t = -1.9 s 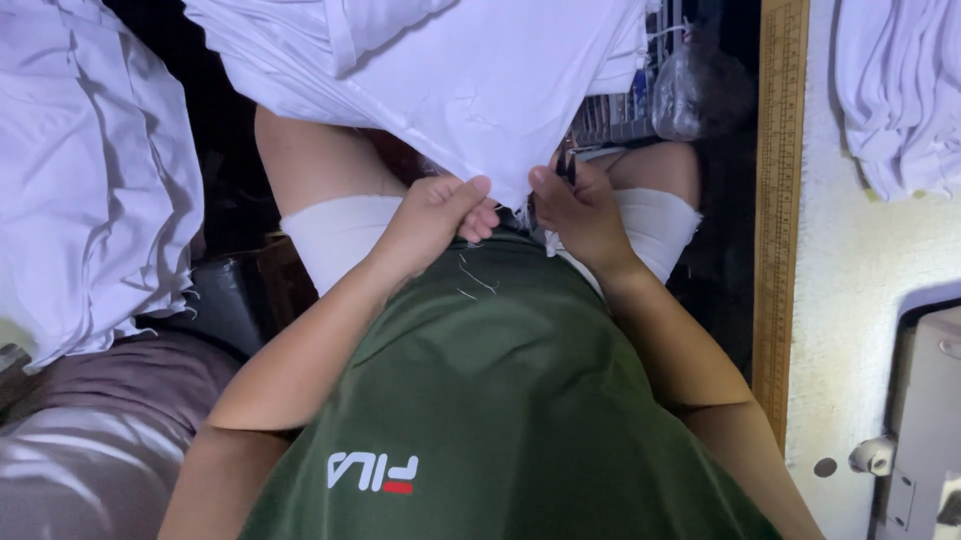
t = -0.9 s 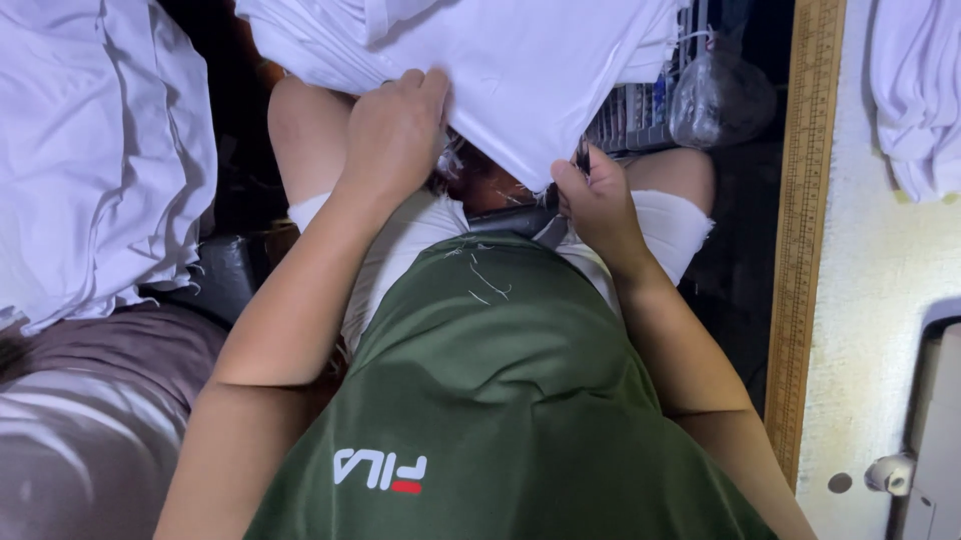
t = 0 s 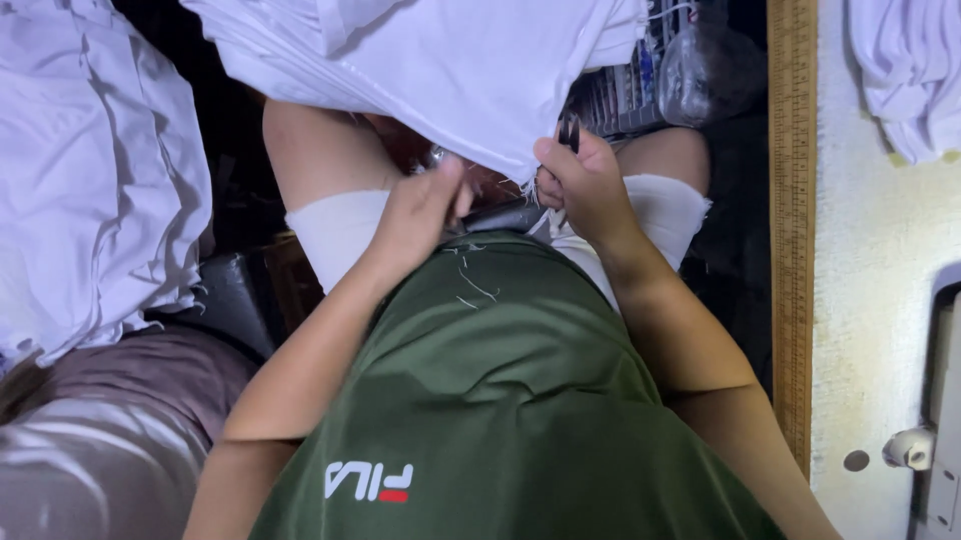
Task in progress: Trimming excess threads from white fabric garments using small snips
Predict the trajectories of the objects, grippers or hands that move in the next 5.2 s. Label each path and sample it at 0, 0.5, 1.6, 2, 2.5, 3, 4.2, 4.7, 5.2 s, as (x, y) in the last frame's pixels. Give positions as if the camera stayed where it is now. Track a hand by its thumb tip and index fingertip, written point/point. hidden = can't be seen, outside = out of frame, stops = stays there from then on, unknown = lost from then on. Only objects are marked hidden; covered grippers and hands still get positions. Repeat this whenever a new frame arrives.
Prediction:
small purple-handled thread snips: (568, 144) (586, 159) (558, 156) (546, 158) (535, 155) (553, 185) (541, 136) (562, 124) (566, 138)
white fabric garment: (466, 63) (459, 55) (446, 26) (435, 16) (444, 29) (441, 28) (446, 20) (447, 14) (457, 20)
left hand: (462, 162)/(470, 209) (487, 139)/(489, 167) (472, 126)/(478, 150) (463, 118)/(471, 141) (473, 126)/(476, 147) (462, 118)/(468, 139) (502, 146)/(502, 105) (500, 144)/(504, 121) (500, 127)/(508, 149)
right hand: (537, 137)/(551, 159) (551, 135)/(552, 137) (513, 144)/(510, 147) (532, 163)/(540, 126) (512, 160)/(520, 125) (523, 201)/(521, 161) (504, 132)/(509, 86) (538, 113)/(528, 121) (546, 118)/(535, 132)

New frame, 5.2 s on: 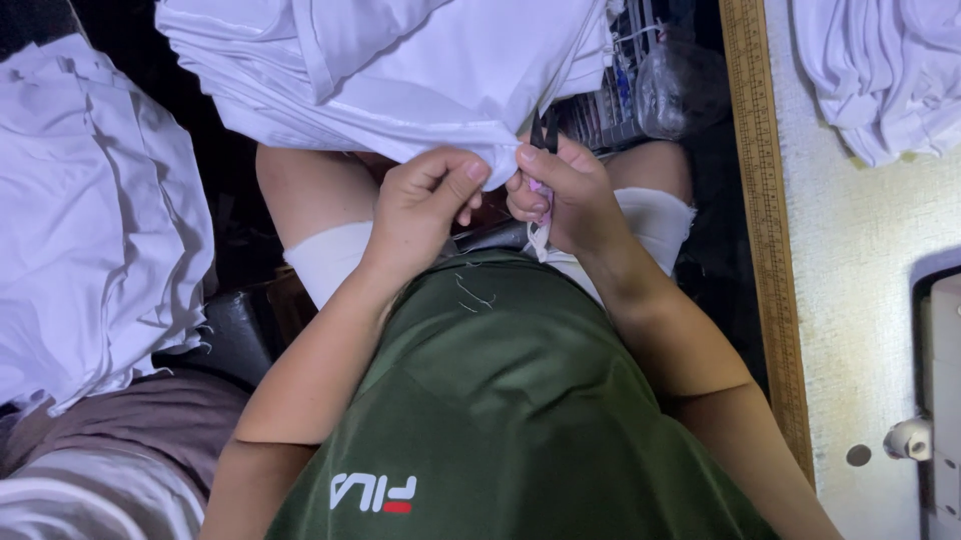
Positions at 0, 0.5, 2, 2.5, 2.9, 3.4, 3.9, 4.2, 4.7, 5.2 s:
small purple-handled thread snips: (541, 165) (524, 223) (505, 136) (569, 142) (518, 104) (545, 133) (550, 181) (536, 176) (530, 180) (531, 213)
white fabric garment: (429, 67) (431, 65) (428, 84) (435, 88) (428, 66) (426, 67) (426, 77) stops
left hand: (477, 160)/(486, 179) (476, 161)/(482, 183) (439, 165)/(458, 172) (455, 148)/(445, 178) (415, 93)/(441, 106) (454, 128)/(448, 158) (466, 145)/(468, 167) (467, 143)/(474, 160) stops
right hand: (519, 148)/(511, 161) (519, 197)/(509, 213) (504, 142)/(504, 127) (531, 135)/(548, 126) (479, 110)/(473, 104) (504, 133)/(504, 131) (518, 169)/(509, 173) (514, 178)/(524, 147) (505, 183)/(518, 158) (507, 218)/(509, 189)

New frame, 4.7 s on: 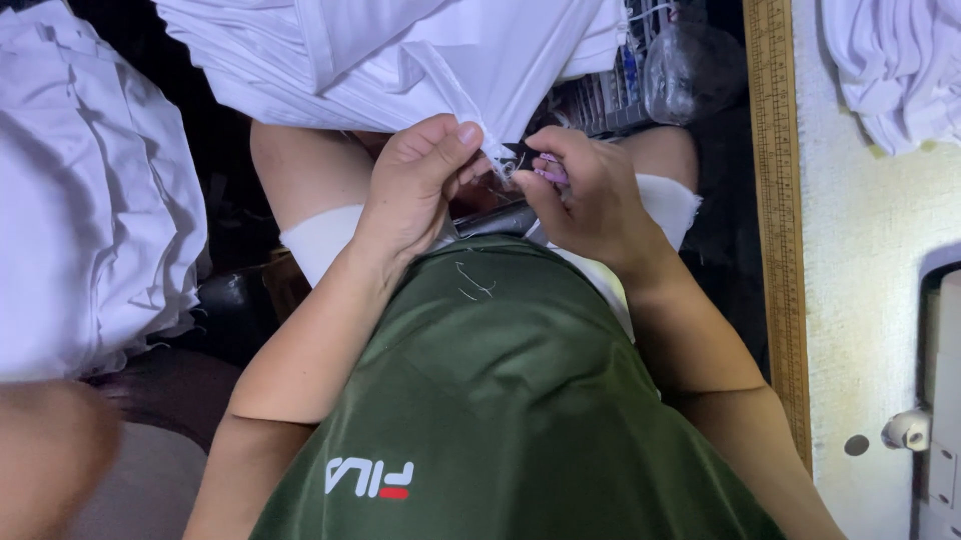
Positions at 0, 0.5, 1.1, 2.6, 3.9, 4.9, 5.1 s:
small purple-handled thread snips: (542, 165) (543, 200) (553, 223) (553, 164) (565, 178) (528, 182) (547, 188)
right hand: (517, 168)/(530, 141) (518, 204)/(521, 174) (526, 235)/(527, 190) (530, 170)/(536, 132) (539, 176)/(548, 138) (512, 168)/(516, 144) (517, 171)/(515, 176)

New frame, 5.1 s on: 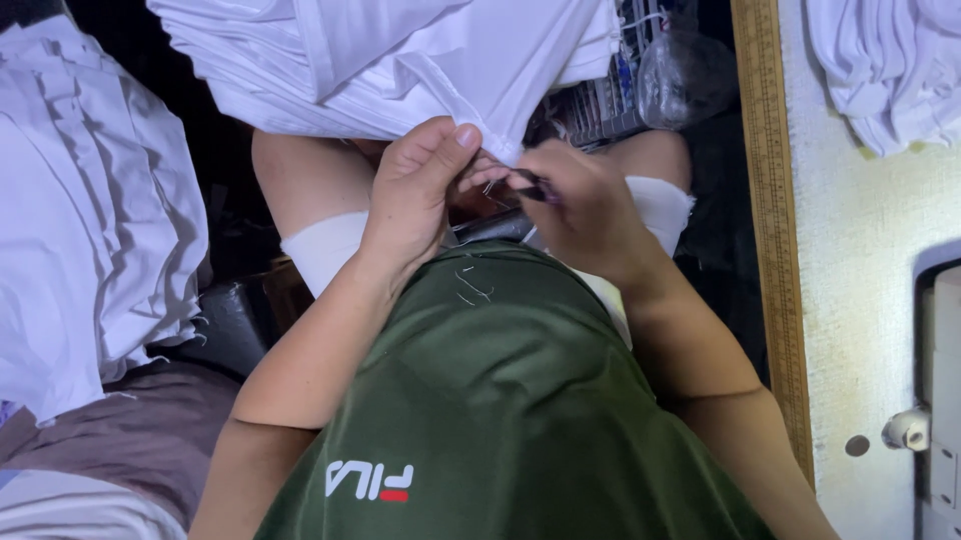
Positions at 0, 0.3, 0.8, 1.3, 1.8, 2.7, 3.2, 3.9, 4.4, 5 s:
small purple-handled thread snips: (542, 191) (570, 167) (552, 168) (552, 153) (559, 147) (574, 147) (587, 163) (582, 134) (592, 139) (525, 145)
white fabric garment: (429, 60) (425, 55) (434, 56) (439, 54) (433, 52) (446, 57) (454, 47) (441, 59) (439, 61) (430, 67)
left hand: (473, 129)/(490, 141) (467, 127)/(482, 138) (472, 133)/(486, 141) (503, 151)/(515, 122) (507, 170)/(500, 132) (535, 154)/(539, 149) (513, 133)/(524, 147) (518, 169)/(515, 194) (540, 178)/(521, 137) (461, 155)/(472, 176)
right hand: (513, 174)/(511, 179) (553, 170)/(554, 140) (529, 168)/(541, 143) (512, 146)/(524, 131) (539, 129)/(525, 134) (552, 133)/(540, 148) (576, 141)/(553, 145) (550, 137)/(552, 138) (566, 131)/(556, 133) (496, 137)/(507, 153)

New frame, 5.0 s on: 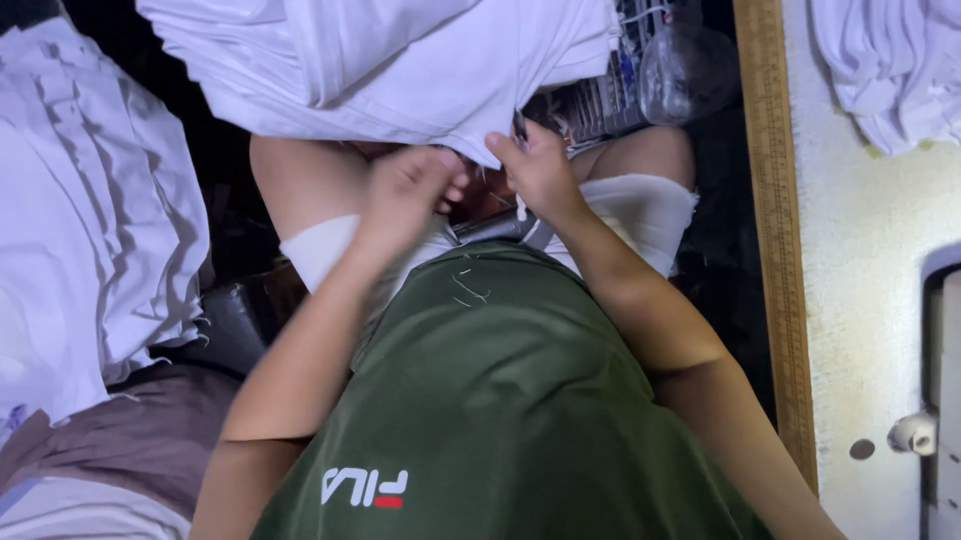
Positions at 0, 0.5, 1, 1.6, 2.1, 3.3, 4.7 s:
small purple-handled thread snips: (521, 141) (543, 168) (545, 147) (522, 170) (511, 197) (529, 184) hidden
left hand: (455, 153)/(467, 174) (475, 158)/(475, 206) (477, 148)/(486, 169) (443, 126)/(449, 138) (446, 131)/(454, 142) (454, 128)/(456, 151) (434, 112)/(452, 117)
right hand: (492, 133)/(503, 149) (512, 144)/(517, 176) (513, 143)/(514, 165) (476, 157)/(484, 139) (468, 186)/(478, 179) (486, 185)/(512, 183) (503, 228)/(521, 227)

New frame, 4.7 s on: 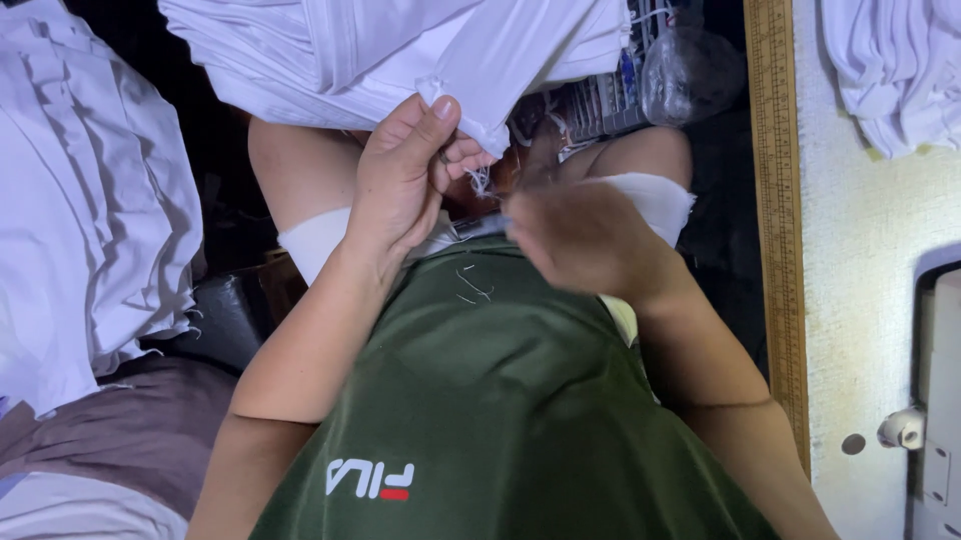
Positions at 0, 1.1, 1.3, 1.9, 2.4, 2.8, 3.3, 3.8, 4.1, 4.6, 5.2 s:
small purple-handled thread snips: hidden (546, 163) (538, 159) (561, 161) (550, 131) (548, 116) (511, 120) (550, 115) (552, 124) (561, 125) (563, 143)
white fabric garment: (435, 54) (437, 56) (432, 48) (435, 52) (427, 44) (410, 21) (421, 22) (428, 30) (429, 34) stops
left hand: (451, 103)/(467, 109) (493, 123)/(482, 146) (446, 94)/(450, 113) (481, 118)/(473, 147) (512, 164)/(506, 130) (445, 82)/(457, 111) (438, 104)/(471, 67) (510, 148)/(485, 111) (514, 135)/(493, 115) (524, 143)/(498, 98) (466, 115)/(483, 123)
right hand: (514, 222)/(531, 223) (506, 160)/(528, 139) (512, 145)/(518, 147) (524, 149)/(527, 146) (508, 118)/(512, 121) (516, 100)/(510, 95) (488, 102)/(490, 96) (528, 82)/(531, 115) (524, 100)/(518, 119) (541, 105)/(535, 121) (549, 103)/(544, 125)

